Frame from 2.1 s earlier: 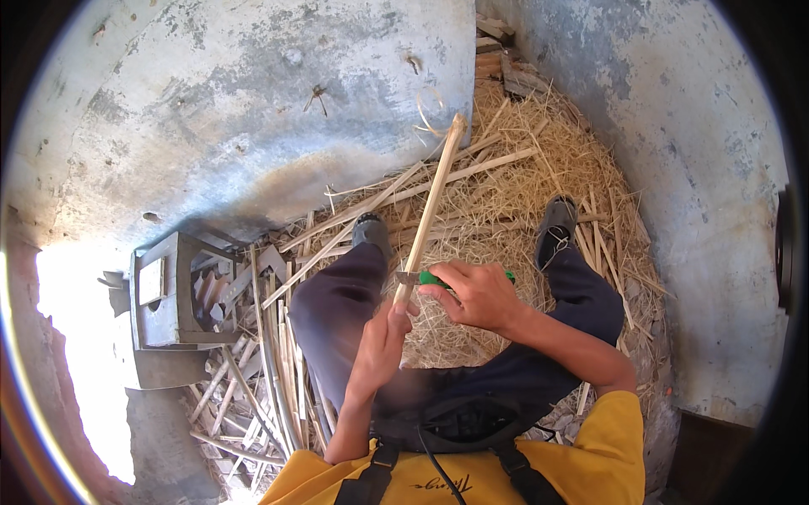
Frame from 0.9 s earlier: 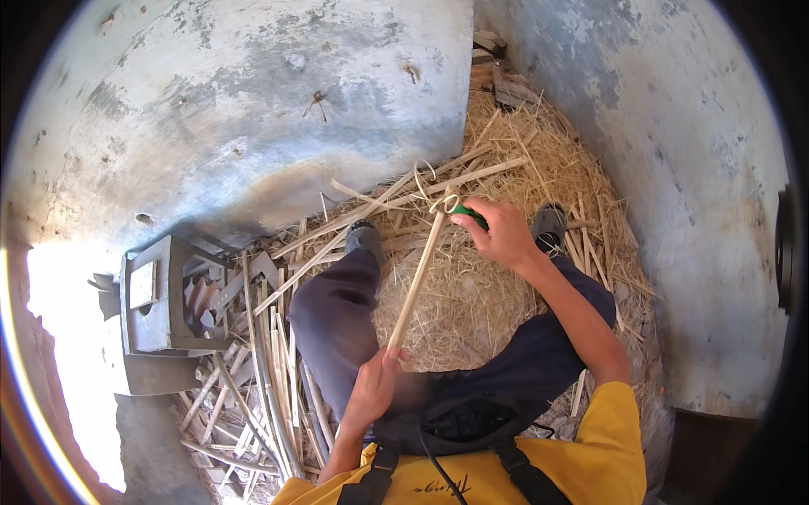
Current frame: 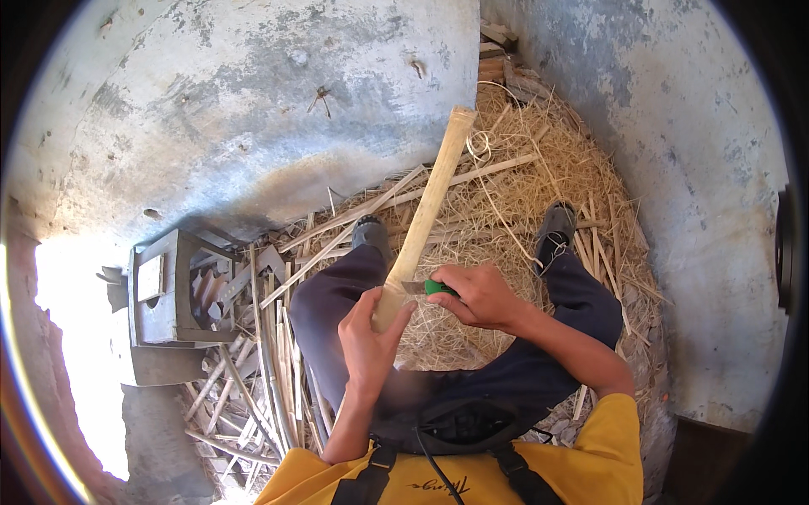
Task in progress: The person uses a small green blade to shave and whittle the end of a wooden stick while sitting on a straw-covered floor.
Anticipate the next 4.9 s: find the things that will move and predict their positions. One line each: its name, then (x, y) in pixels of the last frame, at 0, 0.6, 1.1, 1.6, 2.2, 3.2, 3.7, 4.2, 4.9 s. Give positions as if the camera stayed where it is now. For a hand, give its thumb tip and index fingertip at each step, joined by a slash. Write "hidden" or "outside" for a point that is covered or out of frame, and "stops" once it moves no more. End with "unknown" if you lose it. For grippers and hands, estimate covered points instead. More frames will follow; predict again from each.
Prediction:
flat wooden stick: (423, 218) (433, 216) (423, 223) (429, 254) (429, 227) (426, 224) (424, 252) (437, 249) (430, 301)
green utility knife: (441, 288) (440, 292) (437, 290) (495, 192) (446, 282) (438, 289) (494, 186) (507, 195) (539, 188)
left hand: (409, 305)/(387, 292) (416, 309)/(393, 297) (416, 312)/(397, 301) (410, 340)/(394, 332) (415, 318)/(388, 308) (414, 317)/(392, 307) (405, 342)/(390, 333) (407, 327)/(415, 326) (404, 330)/(428, 348)
right hand: (429, 301)/(437, 284) (428, 306)/(433, 289) (424, 303)/(429, 285) (478, 194)/(481, 182) (435, 294)/(438, 278) (421, 302)/(430, 287) (480, 192)/(488, 184) (489, 198)/(497, 198) (510, 182)/(505, 168)

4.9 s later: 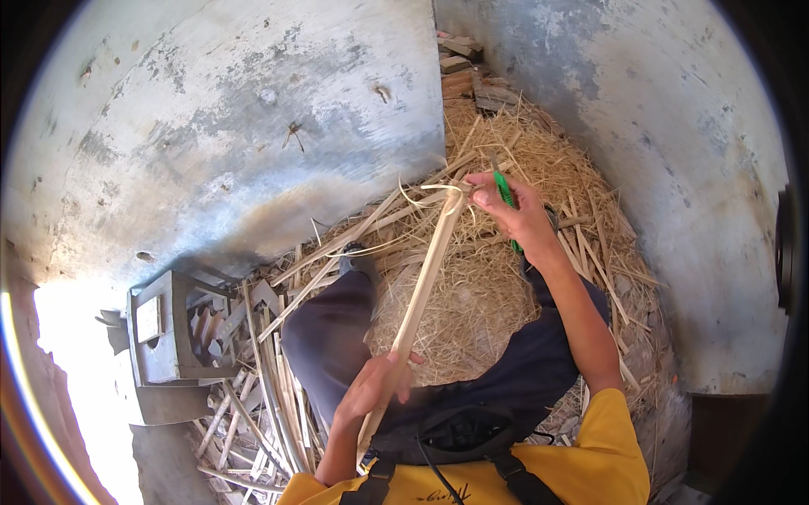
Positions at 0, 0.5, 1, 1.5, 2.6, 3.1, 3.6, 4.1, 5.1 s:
flat wooden stick: (412, 318) (412, 325) (409, 328) (407, 333) (408, 336) (408, 336) stops
green utility knife: (506, 197) (491, 213) (485, 217) (483, 224) (484, 225) (484, 226) (484, 228) (482, 226) (480, 254)
left hand: (393, 349)/(419, 364) (396, 364)/(389, 365) (439, 236)/(436, 198) (413, 240)/(408, 244) (424, 251)/(417, 249) (421, 248)/(419, 255) (419, 252)/(416, 261) (407, 252)/(406, 256) (413, 253)/(409, 255)
right hand: (476, 195)/(471, 182) (461, 214)/(458, 206) (454, 225)/(454, 213) (448, 236)/(450, 223) (453, 243)/(449, 226) (447, 239)/(444, 224) (450, 241)/(446, 228) (460, 240)/(464, 222) (461, 263)/(464, 249)

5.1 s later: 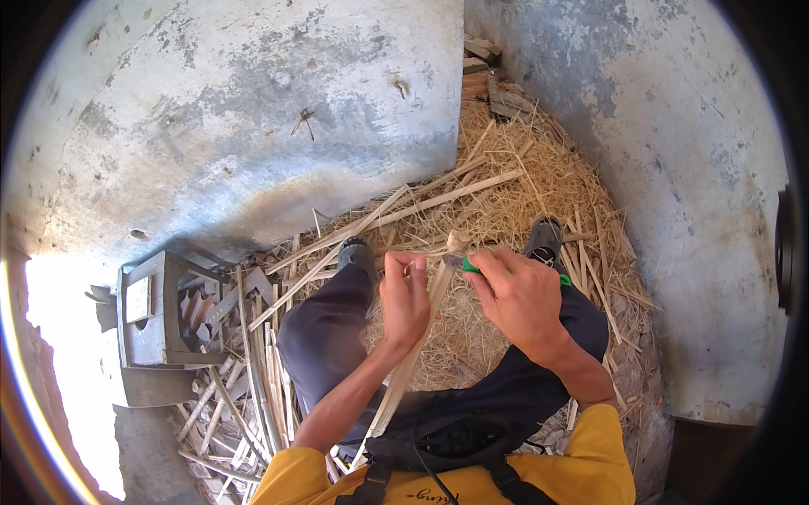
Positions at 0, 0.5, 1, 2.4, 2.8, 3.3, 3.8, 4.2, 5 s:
green utility knife: (493, 269) (492, 260) (502, 243) (490, 233) (501, 210) (492, 230) (494, 234) (497, 236) (480, 247)
left hand: (422, 260)/(417, 261) (424, 262)/(418, 263) (429, 263)/(423, 263) (417, 254)/(415, 258) (411, 253)/(416, 259) (403, 251)/(406, 250) (437, 272)/(436, 238) (440, 277)/(456, 288) (431, 278)/(424, 284)
right hand: (472, 276)/(477, 262) (470, 270)/(473, 254) (475, 263)/(476, 248) (468, 251)/(471, 236) (471, 237)/(484, 222) (462, 250)/(461, 239) (463, 251)/(461, 238) (464, 257)/(460, 242) (474, 253)/(467, 251)

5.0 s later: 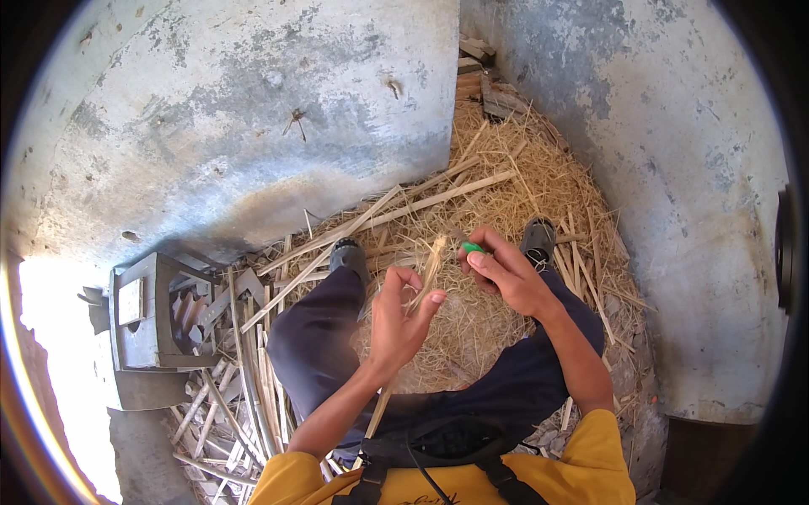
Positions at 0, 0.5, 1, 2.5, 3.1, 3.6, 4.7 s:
green utility knife: (475, 250) (460, 264) (460, 265) (457, 264) hidden hidden (454, 257)
left hand: (425, 281)/(417, 287) (421, 279)/(415, 286) (426, 281)/(414, 285) (426, 271)/(416, 282) (425, 269)/(417, 279) (426, 268)/(418, 277) (418, 263)/(413, 274)
right hand: (469, 256)/(462, 255) (456, 270)/(458, 265) (455, 270)/(463, 260) (455, 274)/(461, 265) (452, 276)/(458, 266) (460, 280)/(455, 264) (455, 263)/(460, 256)

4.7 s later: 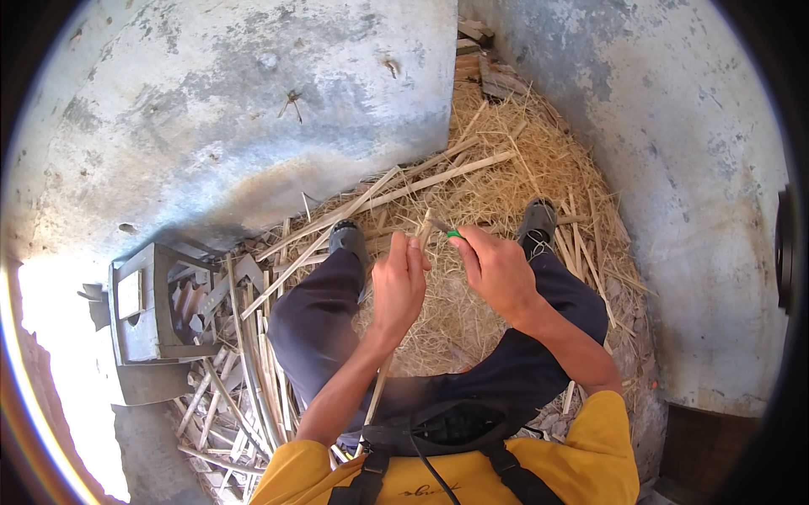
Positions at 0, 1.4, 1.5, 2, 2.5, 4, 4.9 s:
flat wooden stick: (397, 321) (409, 324) (410, 324) (407, 320) (406, 324) (419, 324) (416, 330)
green utility knife: (455, 236) hidden hidden (456, 236) (458, 235) (487, 217) (491, 229)
left hand: (418, 242)/(413, 254) (440, 258)/(427, 254) (442, 259)/(429, 255) (426, 243)/(426, 264) (428, 239)/(428, 257) (431, 248)/(429, 227) (400, 234)/(400, 228)

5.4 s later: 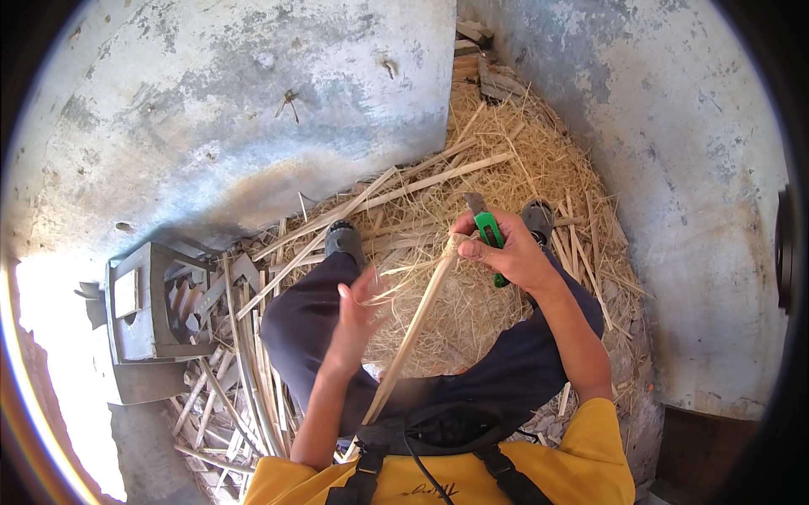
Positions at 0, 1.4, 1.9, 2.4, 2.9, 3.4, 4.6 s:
flat wooden stick: (412, 333) (391, 319) (390, 317) (392, 317) (392, 320) (393, 321) (399, 321)
green utility knife: (489, 234) (475, 245) (471, 246) (468, 251) (465, 248) (460, 246) (479, 242)
left hand: (347, 285)/(376, 274) (413, 328)/(408, 327) (411, 326)/(405, 323) (412, 323)/(404, 328) (411, 326)/(408, 329) (408, 324)/(407, 329) (418, 329)/(409, 317)
right hand: (458, 246)/(453, 233) (455, 259)/(459, 237) (451, 263)/(457, 242) (452, 265)/(457, 243) (444, 258)/(451, 234) (441, 253)/(448, 229) (463, 258)/(460, 232)

